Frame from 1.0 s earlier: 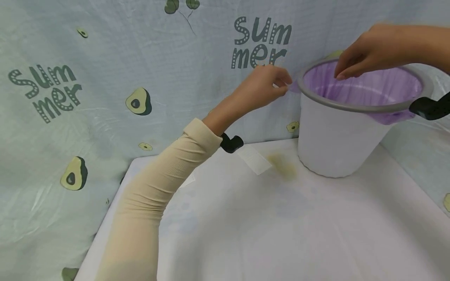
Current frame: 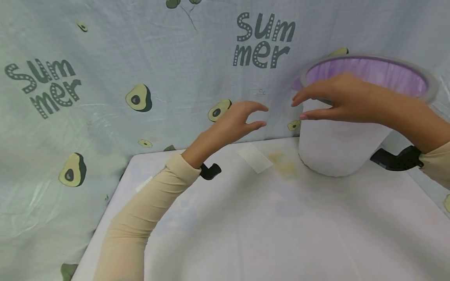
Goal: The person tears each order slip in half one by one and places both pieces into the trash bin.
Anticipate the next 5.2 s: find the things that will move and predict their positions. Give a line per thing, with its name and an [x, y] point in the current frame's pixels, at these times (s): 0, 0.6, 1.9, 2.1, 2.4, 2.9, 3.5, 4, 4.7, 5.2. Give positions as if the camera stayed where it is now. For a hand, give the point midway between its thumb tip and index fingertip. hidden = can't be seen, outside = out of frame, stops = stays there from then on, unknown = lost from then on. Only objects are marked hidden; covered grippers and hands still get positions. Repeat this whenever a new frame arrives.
left hand: [265, 119] [249, 147] [245, 159] [244, 159] [243, 160] [243, 159] [242, 159] [241, 166] stops
right hand: [296, 114] [285, 132] [258, 167] [253, 166] [251, 166] [252, 166] [252, 167] [253, 172] stops

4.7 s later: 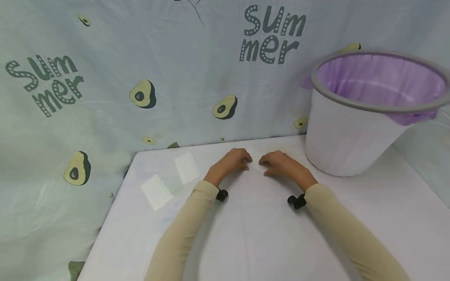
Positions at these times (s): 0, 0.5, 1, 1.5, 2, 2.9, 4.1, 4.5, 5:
white paper order slip: [256, 158] [256, 160] [257, 160] [260, 158] [257, 157] [267, 159] [268, 162] [269, 162] [274, 161]
left hand: [247, 166] [248, 165] [249, 162] [253, 158] [252, 154] [262, 155] [262, 153] [263, 153] [267, 150]
right hand: [260, 171] [261, 169] [260, 169] [257, 163] [257, 156] [267, 156] [267, 153] [268, 153] [273, 151]

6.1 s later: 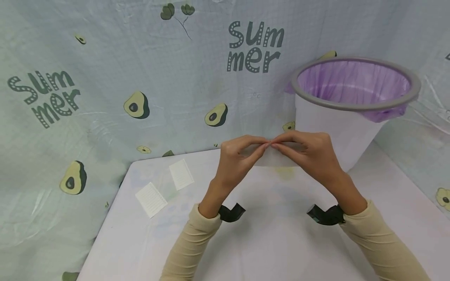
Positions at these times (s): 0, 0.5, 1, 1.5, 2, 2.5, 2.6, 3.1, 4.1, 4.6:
white paper order slip: [271, 156] [283, 155] [294, 158] [300, 154] [306, 146] [312, 136] [315, 132] [321, 123] [307, 105] hidden
left hand: [266, 145] [278, 144] [288, 148] [295, 143] [305, 132] [310, 117] [312, 114] [315, 109] [302, 91] unknown
right hand: [271, 146] [283, 144] [292, 148] [301, 144] [310, 132] [316, 117] [318, 113] [325, 109] [308, 90] unknown

